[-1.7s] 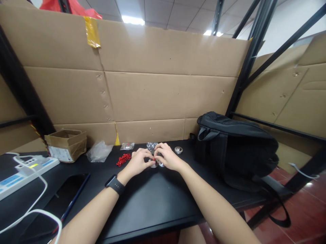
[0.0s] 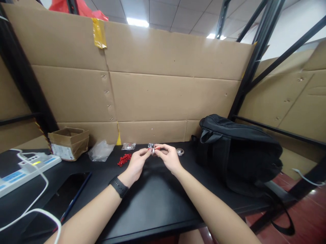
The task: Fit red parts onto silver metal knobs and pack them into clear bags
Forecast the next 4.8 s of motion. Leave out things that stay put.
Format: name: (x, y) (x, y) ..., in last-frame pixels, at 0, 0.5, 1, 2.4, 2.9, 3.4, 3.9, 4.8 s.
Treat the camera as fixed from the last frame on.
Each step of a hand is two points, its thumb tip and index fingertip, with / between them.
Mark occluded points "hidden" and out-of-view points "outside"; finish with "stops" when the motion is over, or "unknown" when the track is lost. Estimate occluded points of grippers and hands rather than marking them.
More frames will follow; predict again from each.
silver metal knob: (152, 151) (156, 149) (167, 154) (160, 158) (159, 157) (157, 157) stops
silver metal knob with red part: (154, 150) (158, 149) (168, 153) (161, 158) (160, 157) (158, 156) (157, 156) (157, 159)
small clear plastic bag: (151, 146) (151, 146) (156, 151) (151, 153) (151, 153) (152, 154) (152, 154) (156, 159)
left hand: (153, 151)/(154, 150) (151, 153)/(153, 149) (155, 165)/(159, 160) (156, 168)/(163, 164) (155, 170)/(162, 166) (154, 172)/(162, 168) (151, 171)/(162, 170) (152, 164)/(153, 159)
right hand: (155, 152)/(154, 149) (158, 152)/(158, 145) (166, 158)/(166, 154) (161, 161)/(160, 158) (161, 159)/(160, 158) (158, 160)/(160, 157) (156, 158)/(160, 154) (161, 163)/(159, 157)

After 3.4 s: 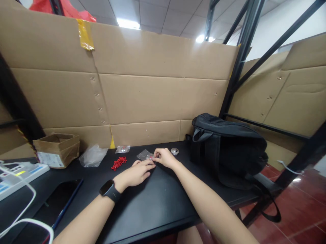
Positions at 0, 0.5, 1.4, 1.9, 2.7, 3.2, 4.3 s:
silver metal knob: (152, 158) (151, 158) (151, 160) (149, 158) (148, 156) (148, 161) (138, 148)
silver metal knob with red part: (153, 157) (152, 157) (152, 160) (150, 158) (149, 156) (149, 161) (138, 148)
small clear plastic bag: (146, 155) (146, 156) (151, 160) (149, 157) (148, 156) (148, 161) (137, 148)
left hand: (149, 173)/(157, 168) (146, 173)/(157, 171) (147, 166)/(148, 160) (143, 158)/(143, 152) (144, 159)/(147, 157) (144, 160)/(145, 155) (122, 159)/(124, 158)
right hand: (153, 161)/(155, 158) (151, 160)/(155, 155) (156, 163)/(154, 158) (157, 156)/(156, 159) (153, 157)/(151, 156) (151, 161)/(150, 159) (166, 154)/(164, 146)

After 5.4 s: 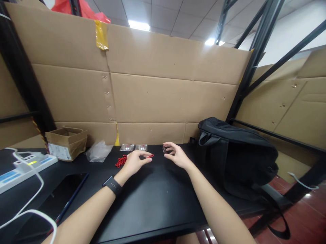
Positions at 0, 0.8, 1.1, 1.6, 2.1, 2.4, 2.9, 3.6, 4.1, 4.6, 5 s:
silver metal knob: (166, 149) (153, 156) (153, 157) (152, 156) (154, 157) (156, 158) (160, 160) (159, 163) stops
silver metal knob: hidden (178, 154) (178, 154) (178, 154) (178, 154) (178, 154) (178, 154) (178, 153) (178, 153) (171, 148) (155, 152)
small red part: (151, 156) (152, 156) (152, 157) (152, 157) (154, 157) (159, 157) (160, 160) (160, 161) (160, 161) (160, 161) hidden
small red part: hidden hidden hidden hidden hidden hidden hidden hidden hidden (140, 149) (153, 152)
left hand: (152, 159)/(151, 155) (152, 157)/(152, 157) (152, 157)/(152, 157) (151, 158)/(152, 157) (153, 157)/(153, 158) (147, 161)/(152, 155) (152, 169)/(162, 164) (124, 154)/(127, 156) (123, 154)/(123, 157) (140, 148)/(139, 150) (154, 153)/(155, 155)
right hand: (165, 156)/(164, 145) (154, 164)/(155, 149) (153, 164)/(155, 150) (153, 164)/(155, 151) (155, 156)/(155, 157) (159, 156)/(159, 158) (161, 156)/(161, 158) (177, 154)/(177, 151) (180, 155)/(177, 151) (171, 151)/(172, 144) (156, 158)/(158, 149)

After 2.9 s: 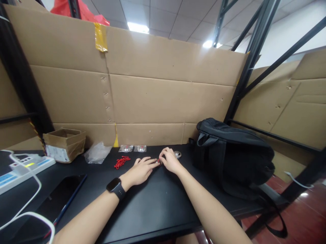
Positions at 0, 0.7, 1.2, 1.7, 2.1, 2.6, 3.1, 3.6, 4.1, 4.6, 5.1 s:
silver metal knob: (177, 155) (177, 154) (177, 154) (170, 149) (154, 153) (153, 154) (152, 155) (150, 156) (153, 155) (154, 165) (152, 169)
small red part: hidden hidden hidden (139, 150) (152, 153) (152, 154) (152, 154) (150, 155) (153, 155) (154, 161) (152, 165)
left hand: (151, 170)/(161, 165) (123, 156)/(126, 157) (122, 155)/(122, 158) (139, 149)/(138, 151) (153, 154)/(154, 156) (151, 154)/(152, 156) (151, 155)/(152, 155) (149, 156)/(151, 156) (151, 155)/(151, 156) (155, 163)/(155, 163) (152, 165)/(151, 167)
right hand: (160, 157)/(160, 159) (176, 155)/(176, 152) (179, 156)/(176, 152) (170, 152)/(171, 144) (155, 159)/(157, 150) (153, 159)/(156, 152) (152, 160)/(155, 152) (151, 162)/(154, 153) (153, 156)/(153, 156) (157, 161)/(156, 162) (160, 163)/(157, 159)

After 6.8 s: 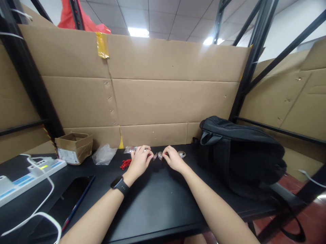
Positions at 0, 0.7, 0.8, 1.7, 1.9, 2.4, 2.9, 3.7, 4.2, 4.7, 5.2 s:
silver metal knob: (160, 156) (156, 156) (156, 155) (162, 154) (162, 154) (163, 154) (167, 151) (166, 160) (168, 165) (167, 165) (164, 165)
silver metal knob: (155, 157) (156, 156) (156, 155) (161, 154) (162, 154) (162, 154) (166, 151) (165, 160) (167, 166) (167, 165) (163, 165)
small red part: hidden (161, 156) (161, 156) (165, 154) (166, 154) (166, 154) (170, 152) hidden hidden hidden hidden
small red part: (153, 160) (154, 157) (154, 156) (158, 155) (158, 155) (158, 155) (164, 151) hidden hidden hidden hidden
small clear plastic bag: hidden hidden hidden hidden hidden (105, 147) (153, 159) (157, 160) stops
left hand: (152, 155)/(153, 157) (155, 155)/(155, 157) (151, 154)/(151, 154) (109, 153)/(110, 151) (109, 152)/(110, 148) (110, 148)/(112, 148) (152, 161)/(152, 162) (152, 167)/(159, 164) (159, 170)/(163, 168) (159, 174)/(164, 169) (158, 173)/(164, 168)
right hand: (163, 154)/(164, 157) (156, 159)/(156, 151) (156, 159)/(156, 151) (161, 157)/(162, 149) (161, 157)/(162, 149) (161, 157)/(162, 149) (166, 154)/(166, 146) (165, 167)/(164, 160) (167, 172)/(168, 169) (165, 170)/(166, 165) (167, 169)/(165, 165)

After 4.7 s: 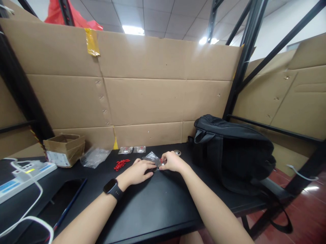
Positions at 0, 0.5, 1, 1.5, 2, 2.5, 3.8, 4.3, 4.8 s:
silver metal knob: (162, 164) (159, 164) (157, 163) (154, 161) (153, 160) (153, 159) (154, 166) (156, 167) (155, 163)
silver metal knob: (161, 165) (158, 165) (156, 164) (154, 162) (152, 161) (152, 160) (154, 167) (155, 168) (155, 164)
small clear plastic bag: (152, 159) (151, 158) (152, 157) (152, 156) (149, 157) (151, 158) (155, 165) (156, 169) (155, 169)
left hand: (153, 173)/(159, 168) (153, 173)/(158, 167) (152, 168)/(156, 155) (148, 164)/(154, 155) (150, 165)/(154, 153) (150, 167)/(154, 151) (150, 176)/(154, 163) (151, 179)/(154, 160) (152, 179)/(155, 160)
right hand: (160, 170)/(161, 164) (162, 168)/(160, 165) (159, 166)/(160, 164) (157, 165)/(157, 161) (155, 164)/(156, 160) (152, 165)/(156, 161) (156, 173)/(154, 155) (158, 175)/(152, 157) (156, 169)/(151, 157)

